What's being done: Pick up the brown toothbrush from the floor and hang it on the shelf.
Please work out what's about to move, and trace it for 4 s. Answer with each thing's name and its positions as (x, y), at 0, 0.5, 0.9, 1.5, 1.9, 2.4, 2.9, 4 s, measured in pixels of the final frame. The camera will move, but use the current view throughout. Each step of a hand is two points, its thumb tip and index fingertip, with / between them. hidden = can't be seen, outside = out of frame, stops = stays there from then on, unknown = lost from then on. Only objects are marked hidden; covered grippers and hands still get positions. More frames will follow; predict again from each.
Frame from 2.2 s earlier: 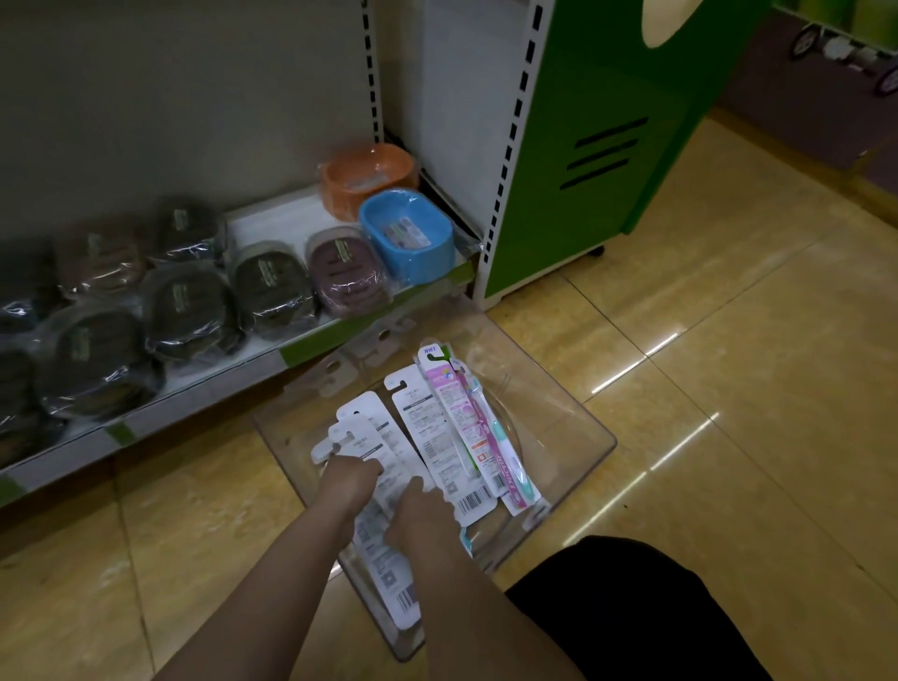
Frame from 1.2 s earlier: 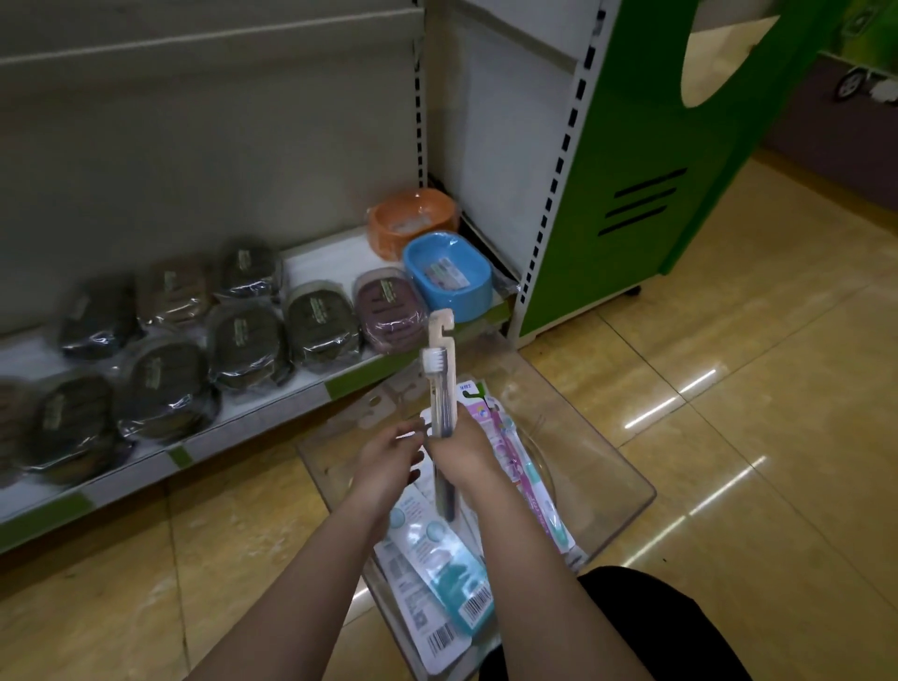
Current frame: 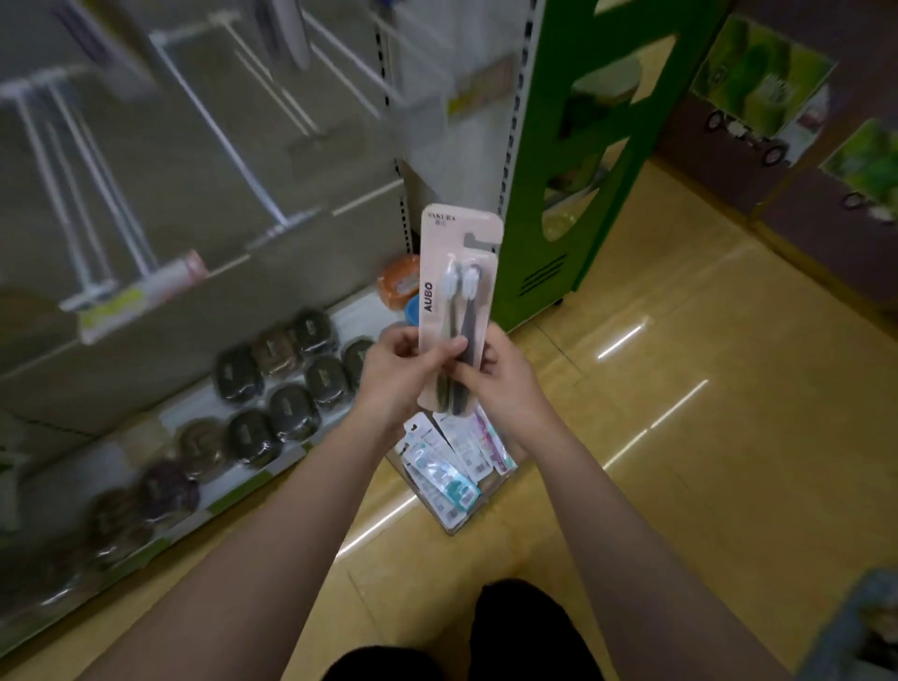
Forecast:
brown toothbrush twin pack: (455, 309) outside hidden hidden hidden hidden hidden hidden
left hand: (462, 339)/(443, 338) (278, 92)/(226, 103) unknown
right hand: (446, 362)/(447, 333) (220, 159)/(211, 53) unknown

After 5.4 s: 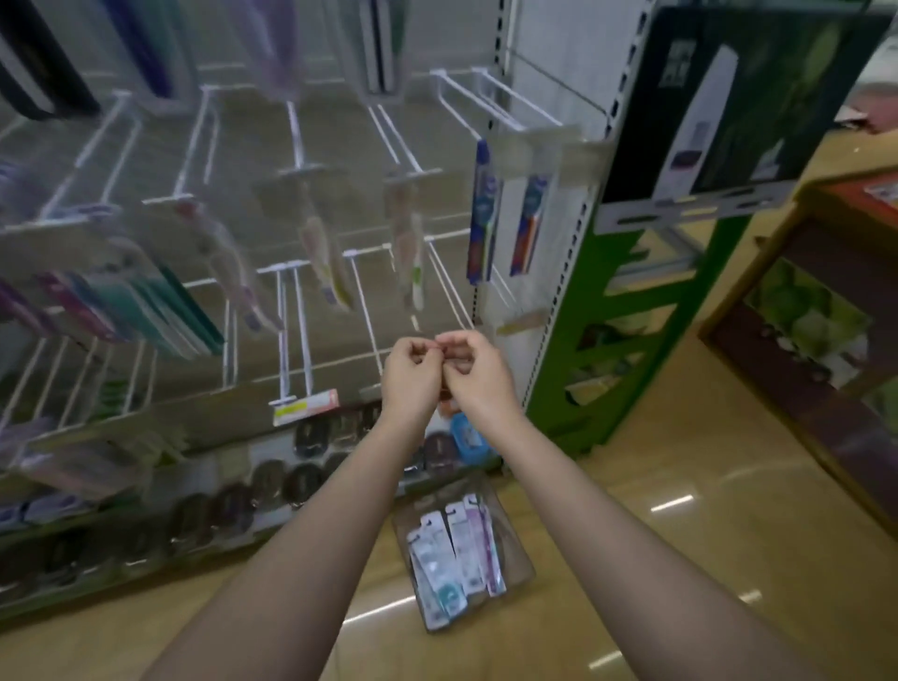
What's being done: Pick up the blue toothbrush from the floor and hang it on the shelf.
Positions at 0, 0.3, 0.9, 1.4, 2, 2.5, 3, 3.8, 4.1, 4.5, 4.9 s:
blue-green toothbrush twin pack: (438, 573) (438, 573) (438, 573) (438, 573) (446, 572) (446, 567) (441, 548) (417, 420) (375, 314) (317, 167) (317, 65)
left hand: (433, 351)/(441, 350) (468, 427)/(476, 431) (464, 549)/(467, 550) (450, 549)/(452, 550) (430, 564)/(420, 559) (440, 555)/(437, 556) (440, 529)/(438, 529) (434, 416)/(427, 419) (398, 333)/(392, 334) (331, 202)/(322, 199) (315, 36)/outside
right hand: (444, 364)/(434, 342) (474, 438)/(468, 420) (468, 556)/(467, 545) (456, 554)/(456, 543) (446, 577)/(450, 561) (435, 577)/(445, 558) (437, 544)/(454, 518) (421, 439)/(462, 393) (432, 341)/(446, 320) (374, 218)/(383, 204) (326, 54)/(339, 43)

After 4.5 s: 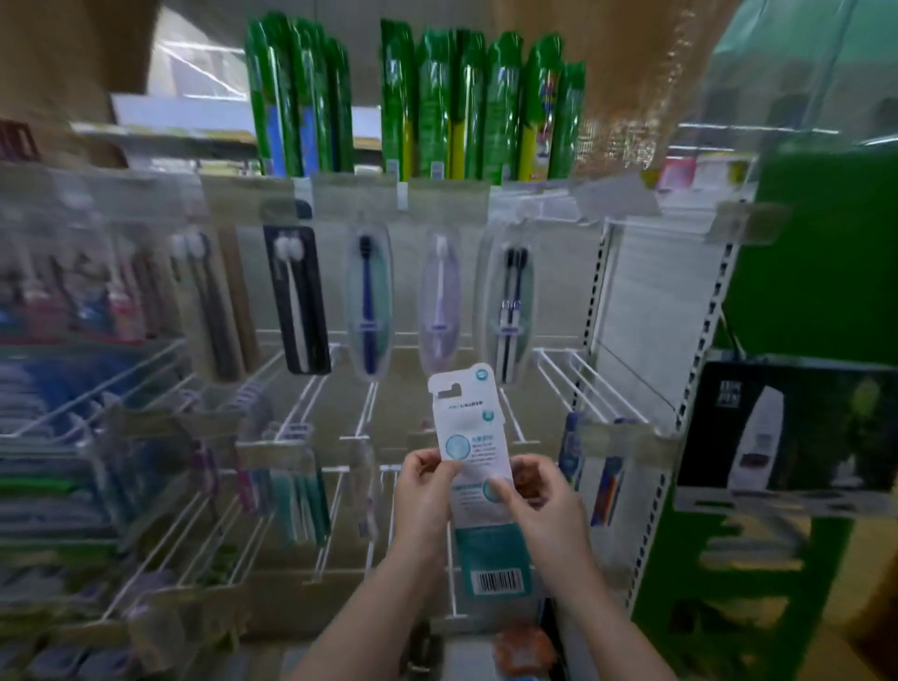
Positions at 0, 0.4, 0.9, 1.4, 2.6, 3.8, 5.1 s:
blue-green toothbrush twin pack: (478, 480) (483, 410) (422, 352) (418, 358) (213, 460) (282, 498) (301, 492)
left hand: (460, 462)/(455, 458) (483, 391)/(456, 366) (405, 324)/(426, 328) (399, 327)/(416, 326) (198, 450)/(206, 446) (266, 494)/(267, 488) (291, 508)/(281, 508)
right hand: (490, 481)/(498, 474) (487, 401)/(495, 397) (458, 353)/(452, 330) (447, 359)/(444, 341) (237, 449)/(234, 444) (302, 490)/(298, 493) (337, 521)/(331, 519)

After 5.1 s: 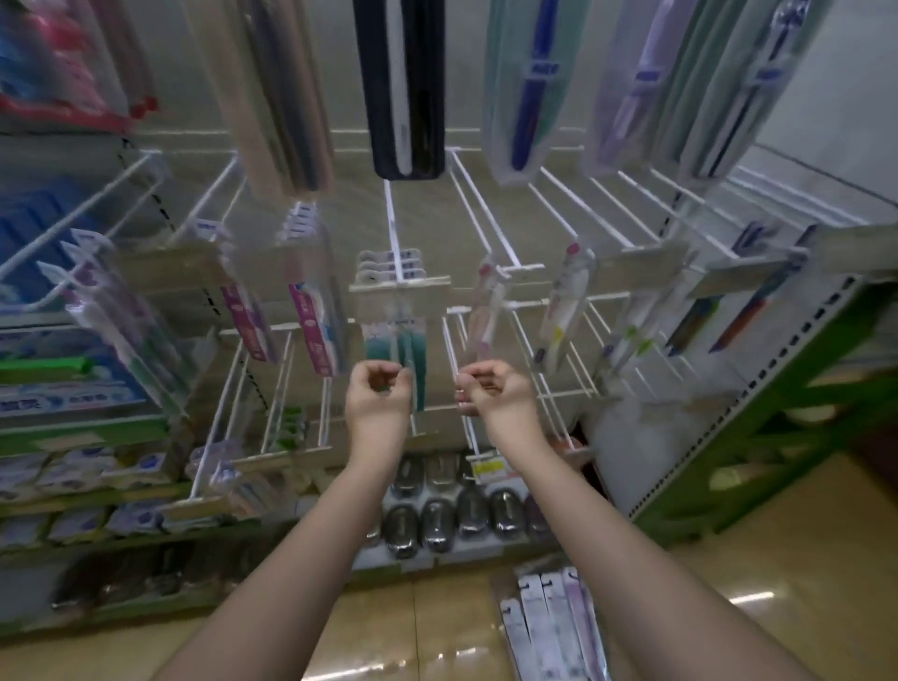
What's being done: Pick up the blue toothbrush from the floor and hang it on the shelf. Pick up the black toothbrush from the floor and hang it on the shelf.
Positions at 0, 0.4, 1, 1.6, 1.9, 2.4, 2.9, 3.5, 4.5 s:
black toothbrush twin pack: (518, 639) (518, 639) (518, 639) (518, 639) (518, 639) (529, 666) (533, 655) (558, 597) (761, 515)
left hand: (403, 369)/(397, 370) (572, 453)/(574, 450) (640, 578)/(646, 580) (551, 627)/(553, 627) (534, 623)/(537, 625) (525, 628)/(512, 619) (528, 621)/(518, 607) (542, 599)/(539, 587) (756, 569)/(727, 497)
right hand: (462, 378)/(461, 377) (582, 453)/(579, 457) (660, 604)/(652, 601) (587, 654)/(581, 650) (552, 633)/(552, 641) (526, 629)/(529, 630) (535, 621)/(530, 628) (567, 585)/(560, 587) (758, 518)/(749, 528)

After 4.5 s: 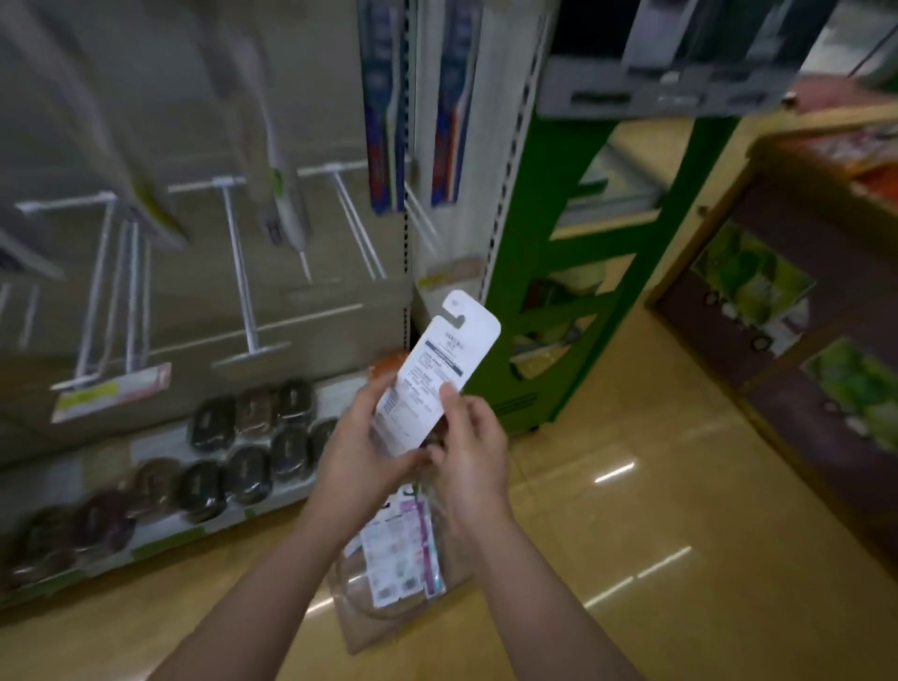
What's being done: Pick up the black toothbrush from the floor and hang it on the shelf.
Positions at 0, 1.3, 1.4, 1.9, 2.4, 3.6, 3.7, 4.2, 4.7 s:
black toothbrush twin pack: (425, 386) hidden hidden hidden hidden outside outside outside outside

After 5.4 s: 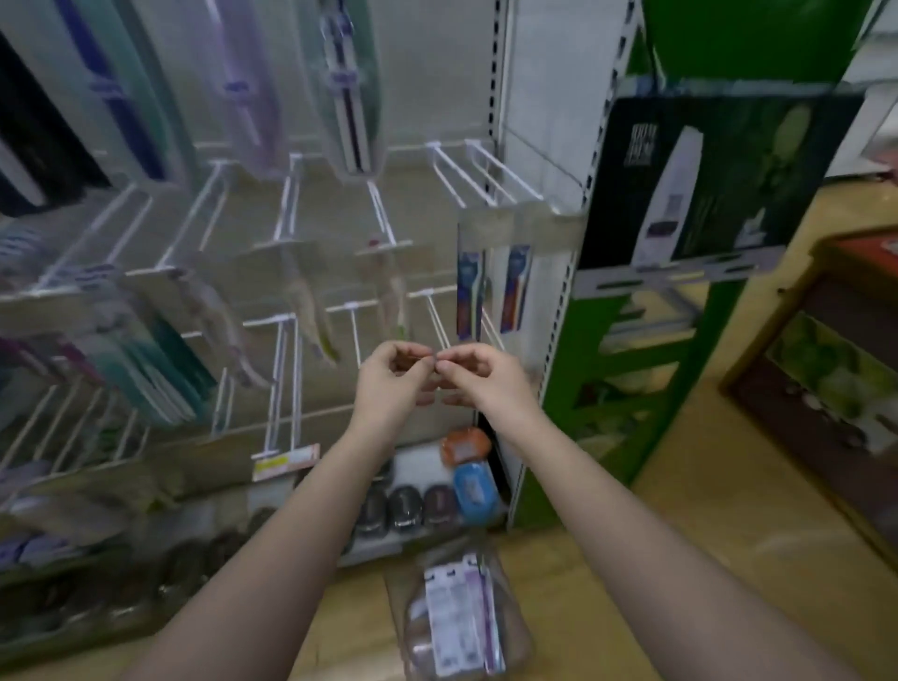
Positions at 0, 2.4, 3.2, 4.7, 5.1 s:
black toothbrush twin pack: (445, 621) (441, 623) (451, 569) (362, 314) (127, 151)
left hand: (427, 359)/(427, 357) (436, 626)/(438, 625) (439, 580)/(441, 576) (360, 347)/(360, 333) (234, 250)/(228, 234)
right hand: (443, 367)/(438, 362) (442, 616)/(448, 606) (457, 568)/(456, 565) (405, 314)/(399, 308) (292, 203)/(283, 194)

